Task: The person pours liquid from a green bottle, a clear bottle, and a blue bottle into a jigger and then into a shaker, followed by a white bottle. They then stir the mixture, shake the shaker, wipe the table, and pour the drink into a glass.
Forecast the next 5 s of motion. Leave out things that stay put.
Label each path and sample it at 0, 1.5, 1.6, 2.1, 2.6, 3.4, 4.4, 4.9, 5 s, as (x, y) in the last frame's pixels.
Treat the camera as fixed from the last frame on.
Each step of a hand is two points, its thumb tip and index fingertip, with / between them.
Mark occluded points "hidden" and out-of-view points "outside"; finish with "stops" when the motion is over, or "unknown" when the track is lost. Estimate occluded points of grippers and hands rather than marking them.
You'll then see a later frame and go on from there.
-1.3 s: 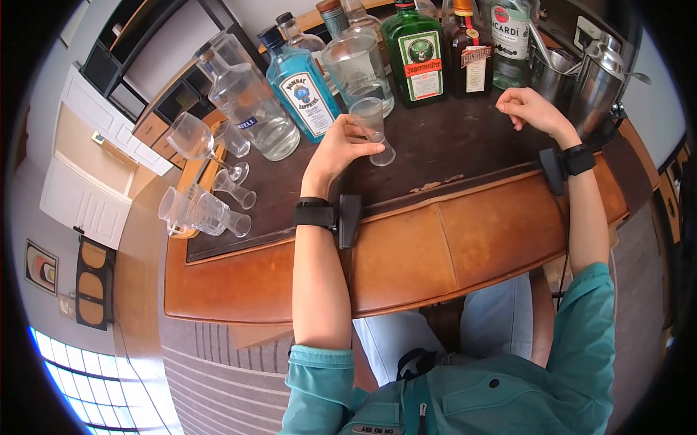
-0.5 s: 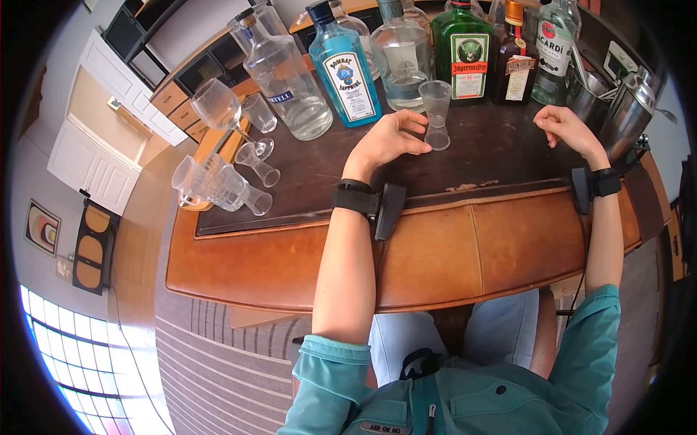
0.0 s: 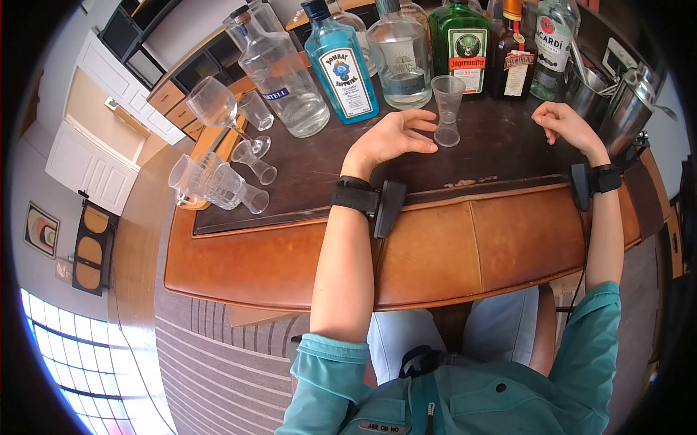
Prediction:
clear plastic jigger: (448, 111) (449, 112) (450, 113) (452, 117) (451, 118) (470, 119) (497, 117) stops
left hand: (434, 149)/(434, 119) (451, 132)/(445, 100) (451, 133)/(450, 113) (459, 137)/(454, 123) (455, 137)/(451, 124) (476, 143)/(465, 124) (502, 141)/(490, 123) (499, 149)/(485, 129) (500, 149)/(486, 127)
right hand: (537, 117)/(537, 122) (528, 114)/(529, 119) (528, 115)/(528, 121) (528, 115)/(529, 122) (578, 201)/(554, 215) (537, 96)/(531, 102) (554, 82)/(549, 86) (551, 88)/(546, 93) (551, 88)/(546, 93)

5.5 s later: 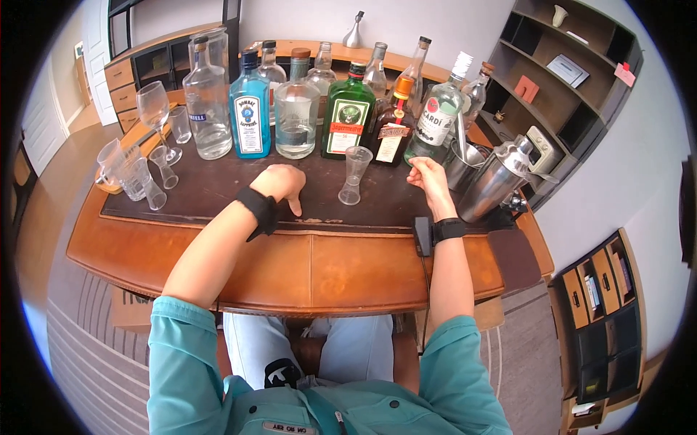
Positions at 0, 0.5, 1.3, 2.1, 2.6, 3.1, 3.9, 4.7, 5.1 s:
green Jägermeister bottle: (348, 119) (348, 119) (348, 119) (348, 120) (338, 127) (311, 141) (277, 150) (264, 150) (262, 150)
black and orange Jägermeister cap: (357, 70) (357, 70) (357, 70) (362, 71) (351, 76) (322, 80) (288, 83) (286, 98) (285, 106)
left hand: (296, 216)/(287, 192) (294, 216)/(291, 191) (309, 188)/(308, 183) (310, 185)/(308, 180) (297, 216)/(297, 185) (272, 195)/(258, 187) (279, 176)/(265, 135) (269, 172)/(251, 136) (263, 174)/(250, 134)
right hand: (414, 159)/(409, 161) (411, 159)/(405, 162) (370, 101)/(375, 96) (354, 82)/(353, 71) (346, 89)/(343, 77) (314, 94)/(314, 76) (269, 86)/(294, 78) (279, 110)/(299, 106) (271, 120)/(289, 103)

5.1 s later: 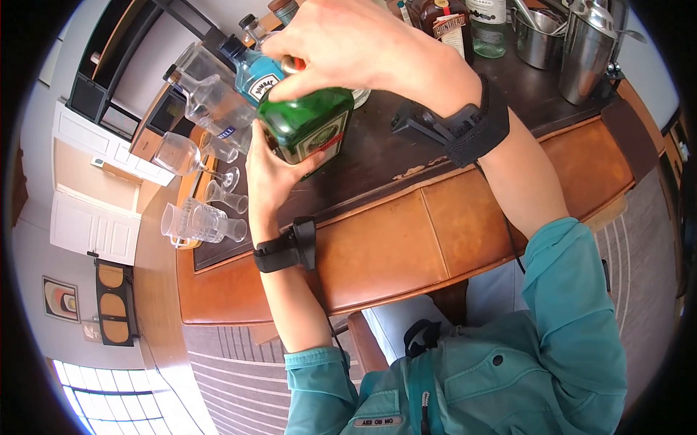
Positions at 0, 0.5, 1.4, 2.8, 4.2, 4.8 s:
clear plastic jigger: (433, 94) (433, 94) (433, 94) (433, 94) (419, 127) (418, 126)
black and orange Jägermeister cap: (292, 65) (281, 69) (294, 92) hidden (440, 111) (439, 111)
left hand: (324, 153)/(282, 118) (324, 156)/(282, 112) (326, 158)/(284, 114) (322, 158)/(281, 115) (293, 149)/(272, 109) (285, 150)/(266, 106)
right hand: (285, 92)/(296, 59) (260, 99)/(296, 63) (307, 105)/(305, 81) outside (411, 134)/(399, 110) (411, 136)/(396, 107)

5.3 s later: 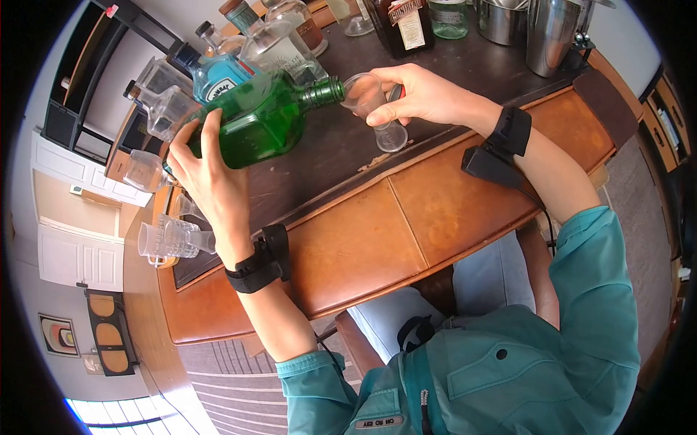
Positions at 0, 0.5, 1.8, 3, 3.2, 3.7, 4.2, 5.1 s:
clear plastic jigger: (377, 112) (376, 113) (387, 85) (403, 74) stops
green Jägermeister bottle: (253, 121) (249, 119) (279, 109) (254, 126) (254, 126) (257, 122) (259, 123) (267, 124)
black and orange Jägermeister cap: (396, 94) (396, 94) (412, 64) (215, 1) (198, 29) outside (237, 12) (230, 49)
left hand: (241, 152)/(216, 107) (234, 154)/(213, 107) (278, 154)/(237, 116) (273, 152)/(227, 133) (269, 152)/(227, 133) (278, 154)/(233, 134) (279, 154)/(232, 131) (285, 155)/(237, 129)
right hand: (369, 122)/(355, 99) (366, 123)/(353, 100) (377, 84)/(368, 63) (203, 21)/(197, 4) (188, 44)/(182, 29) (214, 5)/outside (255, 20)/outside (221, 50)/(230, 25)

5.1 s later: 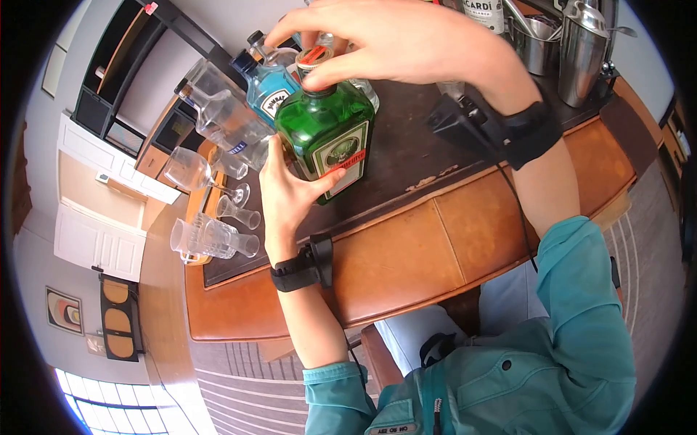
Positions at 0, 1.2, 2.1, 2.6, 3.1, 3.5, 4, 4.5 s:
green Jägermeister bottle: (328, 138) hidden (327, 126) (378, 85) (400, 55) (392, 54) (391, 48) (390, 45)
black and orange Jägermeister cap: (315, 65) (321, 68) (325, 80) (340, 21) (369, 1) (361, 1) outside outside
right hand: (312, 65)/(311, 41) (346, 80)/(349, 65) (349, 76)/(324, 26) (500, 55)/(494, 52) (510, 71)/(514, 71) (515, 65)/(520, 67) (532, 46)/(533, 42) (570, 20)/(605, 13)

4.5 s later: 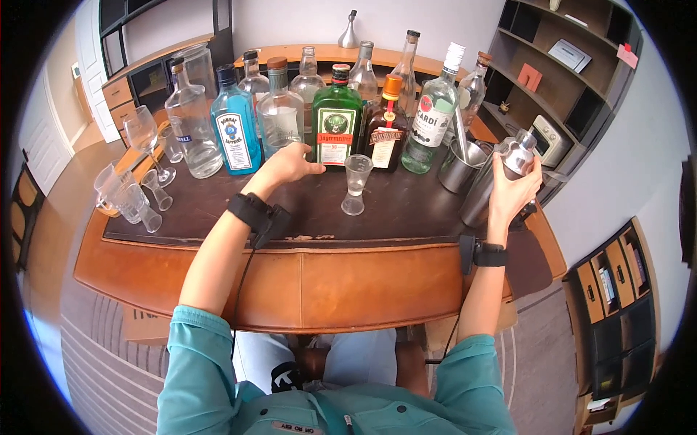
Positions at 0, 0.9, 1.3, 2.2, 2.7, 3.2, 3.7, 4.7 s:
steel cocktail shaker cup: (487, 194) (382, 220) (336, 207) (307, 158) (319, 141) (300, 156) (295, 162) (296, 162)
steel cocktail shaker lid: (517, 152) (421, 152) (385, 157) (439, 154) (437, 156) stops
left hand: (322, 170)/(305, 153) (342, 243)/(360, 182) (347, 237)/(349, 167) (323, 188)/(303, 122) (321, 163)/(335, 109) (322, 169)/(291, 116) (298, 164)/(286, 145) (362, 194)/(348, 177)
right hand: (496, 155)/(539, 157) (389, 189)/(444, 141) (350, 193)/(383, 134) (436, 151)/(439, 145) (437, 155)/(437, 150) stops

